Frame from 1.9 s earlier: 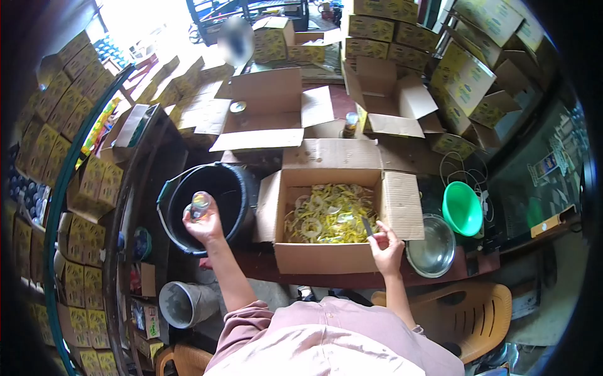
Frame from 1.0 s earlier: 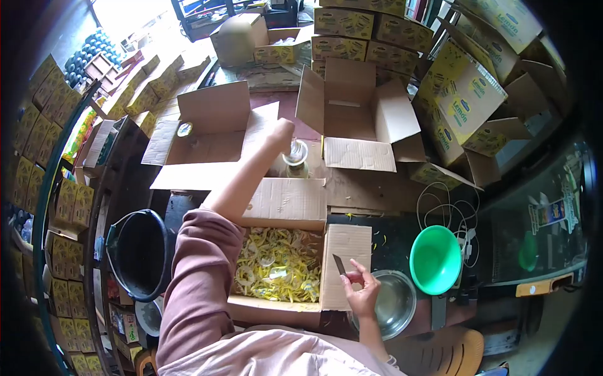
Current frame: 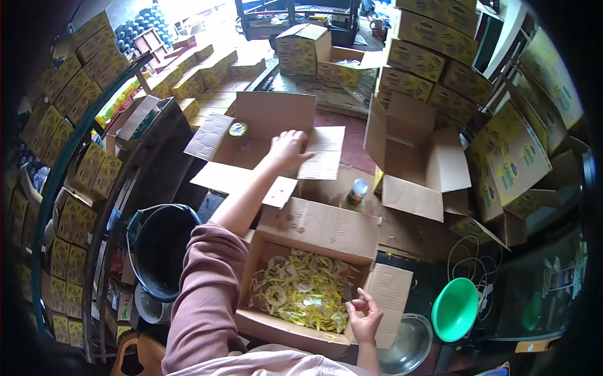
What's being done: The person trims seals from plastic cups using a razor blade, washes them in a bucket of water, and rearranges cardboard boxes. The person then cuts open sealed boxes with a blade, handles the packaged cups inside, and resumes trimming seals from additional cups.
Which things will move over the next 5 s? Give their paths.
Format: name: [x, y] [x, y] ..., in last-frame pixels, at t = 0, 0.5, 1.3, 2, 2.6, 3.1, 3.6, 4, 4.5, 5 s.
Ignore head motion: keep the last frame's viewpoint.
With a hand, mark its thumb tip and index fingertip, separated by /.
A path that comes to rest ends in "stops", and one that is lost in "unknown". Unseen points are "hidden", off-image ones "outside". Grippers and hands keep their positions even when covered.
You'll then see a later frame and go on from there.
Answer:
razor blade: [348, 294] [305, 276] [309, 275] [317, 304] [264, 349] [182, 329] [151, 271] [160, 274] [156, 269] [156, 270]
plastic cup with yellow lemon seal: [239, 132] [239, 132] [245, 142] [230, 167] [248, 325] [182, 307] [164, 270] stops
left hand: [314, 157]/[303, 138] [238, 145]/[227, 128] [249, 149]/[238, 131] [211, 148]/[219, 137] [265, 340]/[233, 298] [201, 323]/[169, 292] [175, 282]/[157, 255] [174, 281]/[159, 255] stops
right hand: [349, 304]/[359, 290] [304, 286]/[314, 275] [308, 286]/[318, 276] [311, 316]/[324, 303] [279, 357]/[265, 348] [205, 342]/[189, 336] [165, 284]/[156, 276] [167, 280]/[156, 274] stops

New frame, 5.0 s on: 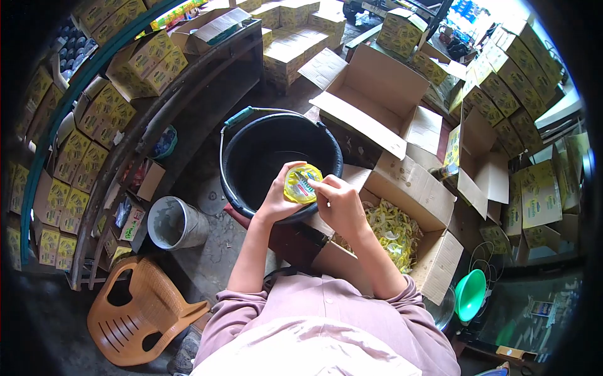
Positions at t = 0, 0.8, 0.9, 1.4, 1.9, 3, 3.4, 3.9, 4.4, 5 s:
razor blade: [305, 180] [312, 192] [315, 193] [312, 179] [304, 177] stops
right hand: [322, 193]/[311, 183] [332, 206]/[321, 198] [337, 208]/[325, 201] [328, 183]/[317, 180] [320, 181]/[307, 179] [317, 180]/[309, 179] [317, 180]/[310, 180] stops

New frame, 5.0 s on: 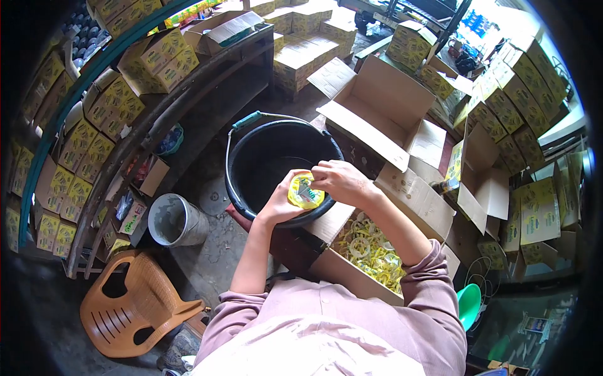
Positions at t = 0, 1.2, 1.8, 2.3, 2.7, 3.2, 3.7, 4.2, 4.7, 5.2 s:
razor blade: [309, 186] [399, 257] [400, 271] [398, 272] [398, 270] [399, 267] [403, 266] [407, 264] [405, 260] [406, 256]
plastic cup with yellow lemon seal: [305, 191] [270, 181] [260, 154] [261, 107] [263, 138] [276, 169] [275, 169] [266, 203] stops
left hand: [316, 208]/[310, 174] [286, 187]/[291, 170] [278, 167]/[282, 153] [282, 114]/[292, 90] [275, 158]/[275, 138] [267, 189]/[271, 149] [284, 183]/[264, 165] [269, 218]/[265, 194] [267, 221]/[259, 201] [275, 218]/[261, 201]
right hand: [324, 190]/[315, 187] [399, 257]/[399, 252] [403, 279]/[404, 275] [402, 281]/[403, 277] [401, 279]/[402, 275] [403, 277]/[404, 272] unknown

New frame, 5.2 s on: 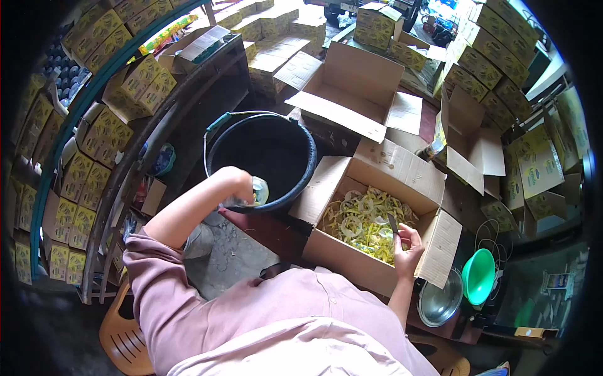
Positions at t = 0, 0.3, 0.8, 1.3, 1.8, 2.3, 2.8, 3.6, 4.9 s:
razor blade: [393, 224] [390, 222] [392, 225] [411, 255] [419, 249] [413, 230] [407, 225] [412, 224] [412, 222]
plastic cup with yellow lemon seal: [246, 193] [245, 192] [237, 166] [251, 153] [293, 155] [389, 217] [389, 227] [393, 230] [392, 235]
left hand: [253, 204]/[240, 192] [251, 204]/[240, 193] [236, 179]/[231, 151] [261, 150]/[245, 138] [292, 150]/[287, 134] [386, 235]/[390, 203] [385, 242]/[394, 209] [387, 252]/[397, 210] [385, 242]/[402, 248]
right hand: [398, 235]/[401, 225] [394, 234]/[398, 224] [395, 237]/[401, 226] [406, 267]/[417, 257] [413, 262]/[423, 252] [423, 246]/[426, 239] [417, 241]/[419, 232] [415, 238]/[421, 226] [413, 227]/[425, 216]

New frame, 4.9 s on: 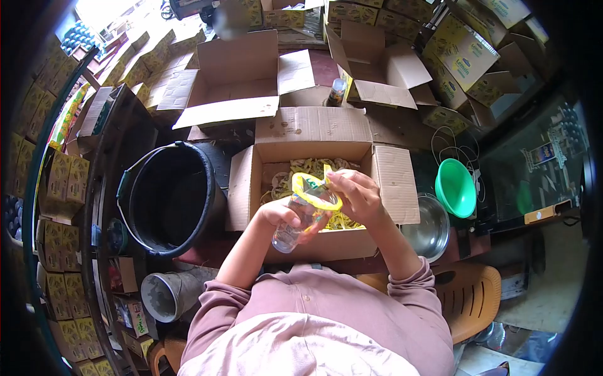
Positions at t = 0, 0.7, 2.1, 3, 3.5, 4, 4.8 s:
razor blade: [321, 185] [317, 177] [330, 182] [338, 170] [329, 184] [325, 188] [332, 178]
plastic cup with yellow lemon seal: [303, 211] [307, 180] [308, 204] [321, 180] [314, 203] [312, 210] [310, 213]
left hand: [296, 225]/[327, 219] [320, 200]/[300, 168] [315, 222]/[327, 194] [332, 200]/[324, 164] [322, 216]/[333, 187] [309, 218]/[339, 207] [287, 207]/[330, 217]
right hand: [329, 188]/[330, 171] [337, 176]/[338, 152] [339, 183]/[345, 162] [347, 169]/[352, 146] [342, 181]/[345, 160] [333, 186]/[341, 164] [350, 169]/[351, 162]

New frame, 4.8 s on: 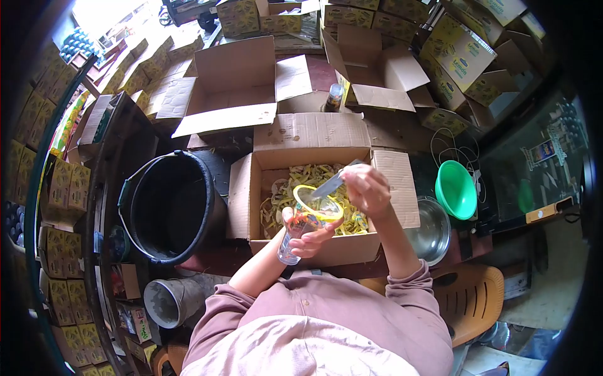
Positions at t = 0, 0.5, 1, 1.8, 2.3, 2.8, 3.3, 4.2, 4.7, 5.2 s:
razor blade: [329, 186] [348, 177] [339, 183] [310, 192] [311, 193] [344, 166] [337, 185] [331, 171] [342, 171] [339, 188]
plastic cup with yellow lemon seal: [306, 222] [310, 182] [290, 180] [291, 188] [298, 189] [299, 186] [293, 187] [302, 195] [311, 200] [304, 193]
left hand: [284, 216]/[326, 225] [320, 204]/[308, 167] [310, 195]/[276, 168] [304, 201]/[276, 179] [307, 202]/[286, 183] [318, 206]/[282, 173] [317, 204]/[282, 167] [317, 211]/[298, 178] [327, 221]/[312, 180] [323, 212]/[303, 173]
right hand: [347, 176]/[346, 169] [354, 187]/[353, 176] [345, 193]/[345, 181] [337, 208]/[328, 191] [338, 204]/[327, 191] [351, 173]/[352, 162] [336, 196]/[341, 181] [332, 188]/[336, 174] [341, 190]/[347, 173] [336, 202]/[343, 190]

